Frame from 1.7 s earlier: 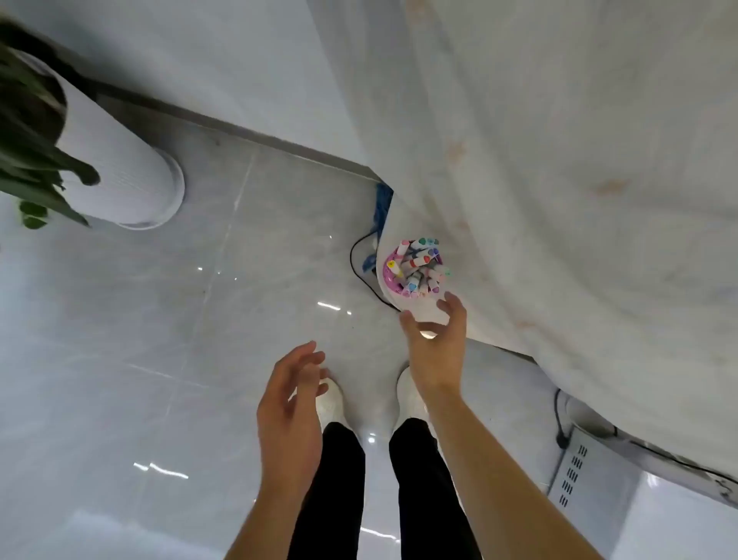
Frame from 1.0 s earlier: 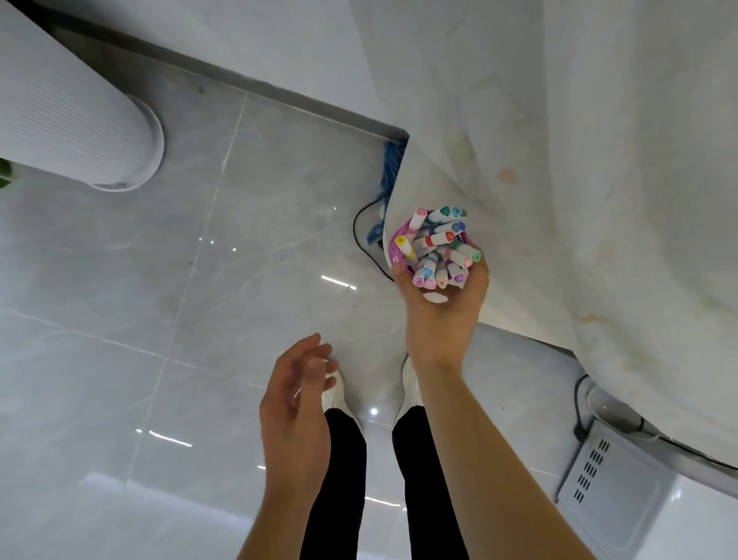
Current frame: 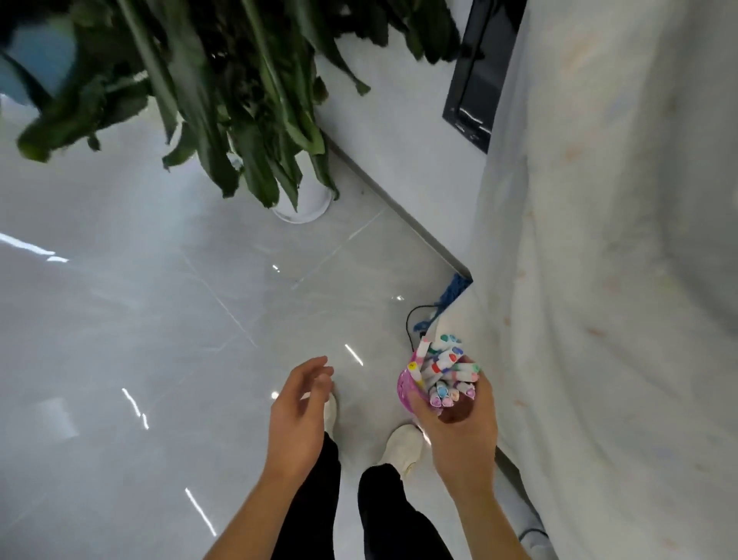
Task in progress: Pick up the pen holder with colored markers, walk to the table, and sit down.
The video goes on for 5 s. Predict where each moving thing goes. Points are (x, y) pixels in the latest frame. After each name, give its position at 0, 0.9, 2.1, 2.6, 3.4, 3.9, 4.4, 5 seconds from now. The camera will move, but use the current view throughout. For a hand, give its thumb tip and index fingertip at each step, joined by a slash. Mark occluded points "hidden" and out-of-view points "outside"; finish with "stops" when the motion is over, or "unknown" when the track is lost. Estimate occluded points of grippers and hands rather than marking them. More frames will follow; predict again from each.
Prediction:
magenta pen holder: (422, 389) (14, 412) outside outside outside outside outside outside
bunch of colored markers: (445, 369) (1, 362) outside outside outside outside outside outside
left hand: (324, 375)/(329, 358) outside outside outside outside outside outside outside
right hand: (406, 395)/(456, 363) (0, 431)/(63, 328) outside outside outside outside outside outside

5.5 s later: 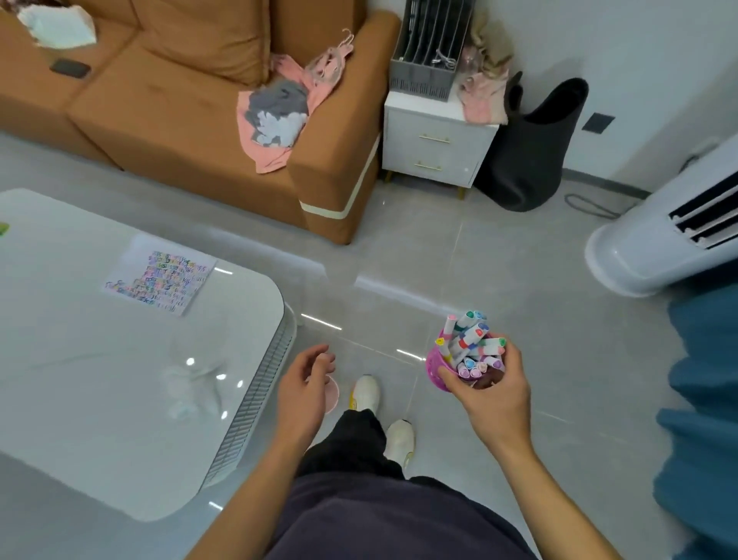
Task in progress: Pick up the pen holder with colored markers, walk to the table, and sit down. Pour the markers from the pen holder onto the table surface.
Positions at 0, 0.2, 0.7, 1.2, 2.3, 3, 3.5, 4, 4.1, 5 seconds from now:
magenta pen holder: (450, 367) (423, 317) (353, 192) (313, 122) (164, 95) (59, 92) (62, 124) (80, 149) (72, 147) (160, 223)
bunch of colored markers: (472, 344) (441, 294) (360, 170) (313, 103) (156, 80) (39, 85) (40, 124) (56, 150) (46, 149) (150, 227)
left hand: (324, 357)/(331, 348) (308, 323)/(315, 316) (253, 220)/(259, 214) (241, 188)/(243, 185) (130, 168)/(129, 167) (67, 167)/(64, 170) (118, 182)/(110, 186) (155, 194)/(148, 198) (156, 195)/(145, 199) (207, 237)/(199, 243)
right hand: (437, 373)/(478, 339) (413, 327)/(446, 291) (342, 199)/(366, 170) (309, 135)/(315, 99) (162, 101)/(156, 82) (62, 93)/(39, 88) (76, 127)/(37, 124) (92, 147)/(53, 154) (80, 143)/(45, 155) (168, 219)/(140, 235)

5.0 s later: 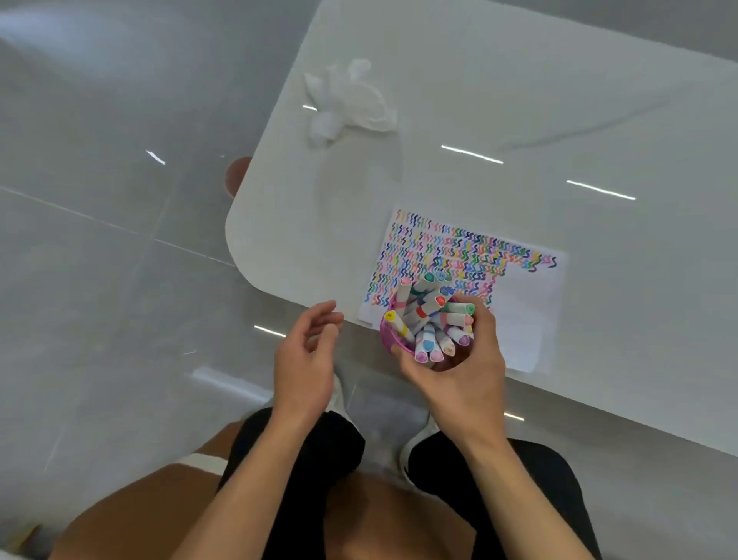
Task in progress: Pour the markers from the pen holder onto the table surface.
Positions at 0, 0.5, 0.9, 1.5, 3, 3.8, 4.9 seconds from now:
magenta pen holder: (411, 333) (369, 324) (350, 295) (349, 266) (334, 271) (342, 256) (346, 244)
bunch of colored markers: (430, 316) (382, 315) (353, 276) (347, 245) (328, 233) (343, 238) (412, 231)
white marker with dark green band: hidden hidden (342, 264) (335, 234) (316, 227) (342, 213) (423, 211)
white marker with light green band: (457, 307) (400, 314) (371, 280) (363, 249) hidden hidden (355, 254)
left hand: (330, 327)/(337, 306) (326, 320)/(329, 302) (318, 307)/(318, 285) (321, 287)/(321, 266) (349, 271)/(332, 231) (375, 269)/(328, 225) (359, 278)/(312, 256)
right hand: (392, 343)/(450, 295) (354, 335)/(394, 300) (328, 295)/(366, 261) (325, 266)/(365, 233) (314, 233)/(329, 214) (339, 206)/(351, 198) (457, 200)/(452, 214)

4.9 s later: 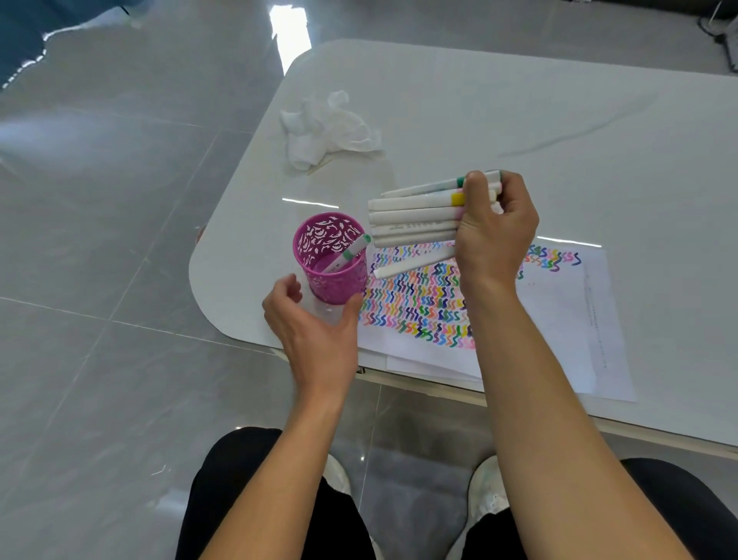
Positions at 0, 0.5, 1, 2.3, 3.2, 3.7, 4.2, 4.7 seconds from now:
bunch of colored markers: (427, 219) (435, 227) (439, 241) (416, 253) stops
white marker with dark green band: (438, 186) (445, 192) (446, 210) (427, 222) (472, 137) stops
white marker with light green band: (348, 253) (348, 253) (348, 253) (348, 253) (348, 253) (395, 212) (423, 253) (424, 252)
white marker with pale pink tip: (415, 262) (425, 270) (429, 281) (409, 292) (412, 293) (414, 293) (414, 293) hidden
paper with colorful wavy lines: (467, 306) (473, 307) (499, 293) (527, 300) stops
left hand: (362, 301)/(300, 279) (399, 324)/(384, 310) (429, 340)/(419, 323) (422, 331)/(419, 312) (418, 336)/(413, 309) (423, 335)/(420, 314) (426, 330)/(420, 310) (430, 318)/(425, 297)
right hand: (476, 174)/(471, 196) (488, 182)/(483, 203) (487, 201)/(485, 218) (454, 222)/(463, 233) (372, 218)/(378, 204) (441, 194)/(440, 198) (464, 257)/(457, 250) (454, 255)/(457, 252)

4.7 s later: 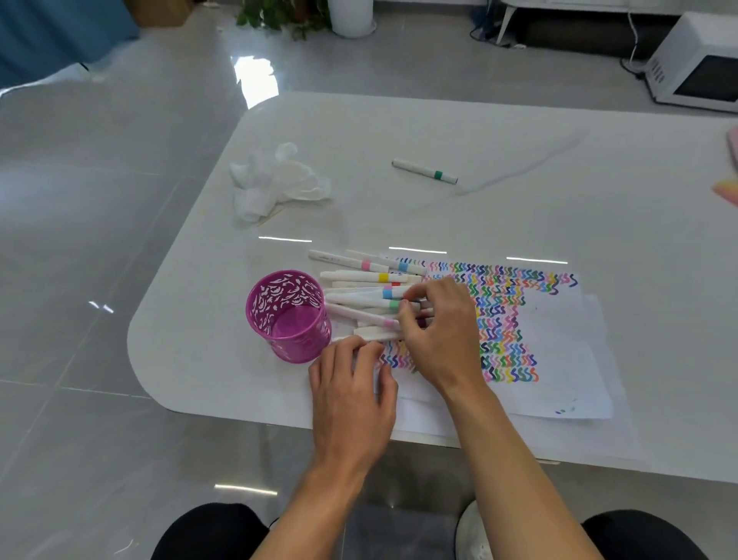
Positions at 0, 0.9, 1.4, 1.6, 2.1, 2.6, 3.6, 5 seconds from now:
bunch of colored markers: (369, 293) (374, 289) (366, 277) (359, 277) (352, 284) (352, 288) (354, 277) (375, 291)
white marker with dark green band: (424, 172) (424, 172) (424, 172) (421, 173) (417, 181) (412, 207) (393, 259) (375, 280)
left hand: (386, 369)/(379, 348) (412, 328)/(412, 302) (414, 268)/(414, 261) (414, 258)/(414, 249) (411, 258)/(412, 253) (403, 275)/(406, 264) (388, 289)/(391, 271) (437, 340)/(450, 315)
right hand: (405, 302)/(408, 299) (432, 242)/(429, 243) (439, 189)/(441, 181) (436, 179)/(441, 165) (441, 178)/(444, 178) (440, 208)/(442, 206) (398, 250)/(395, 246) (498, 349)/(519, 322)

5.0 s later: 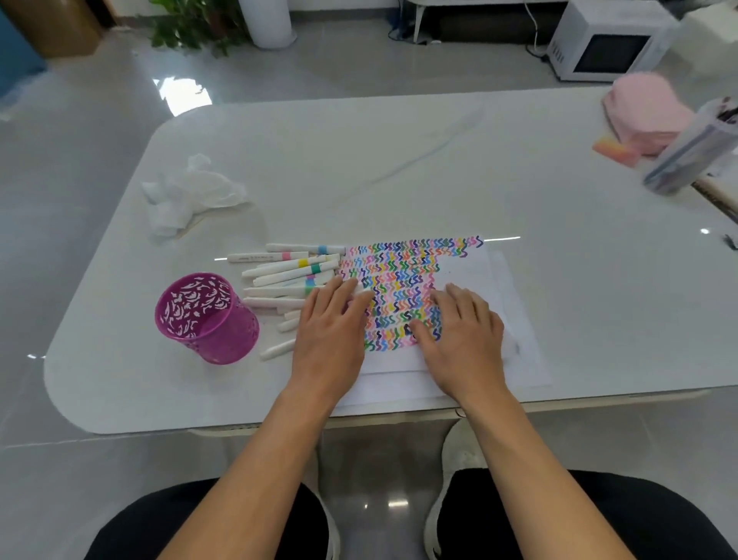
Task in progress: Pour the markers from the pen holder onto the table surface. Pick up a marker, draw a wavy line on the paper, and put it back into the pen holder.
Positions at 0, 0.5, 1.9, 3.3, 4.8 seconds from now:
white marker with pale pink tip: (280, 349) hidden (445, 287) (505, 256) (501, 250)
white marker cap: hidden hidden (415, 278) (433, 282) (453, 298)
left hand: (360, 318)/(368, 293) (338, 326)/(334, 317) (431, 279)/(428, 271) (442, 282)/(444, 276) (451, 306)/(451, 299)
right hand: (416, 316)/(435, 289) (411, 318)/(424, 292) (437, 287)/(442, 298) (499, 261)/(494, 248) (482, 241)/(490, 248)

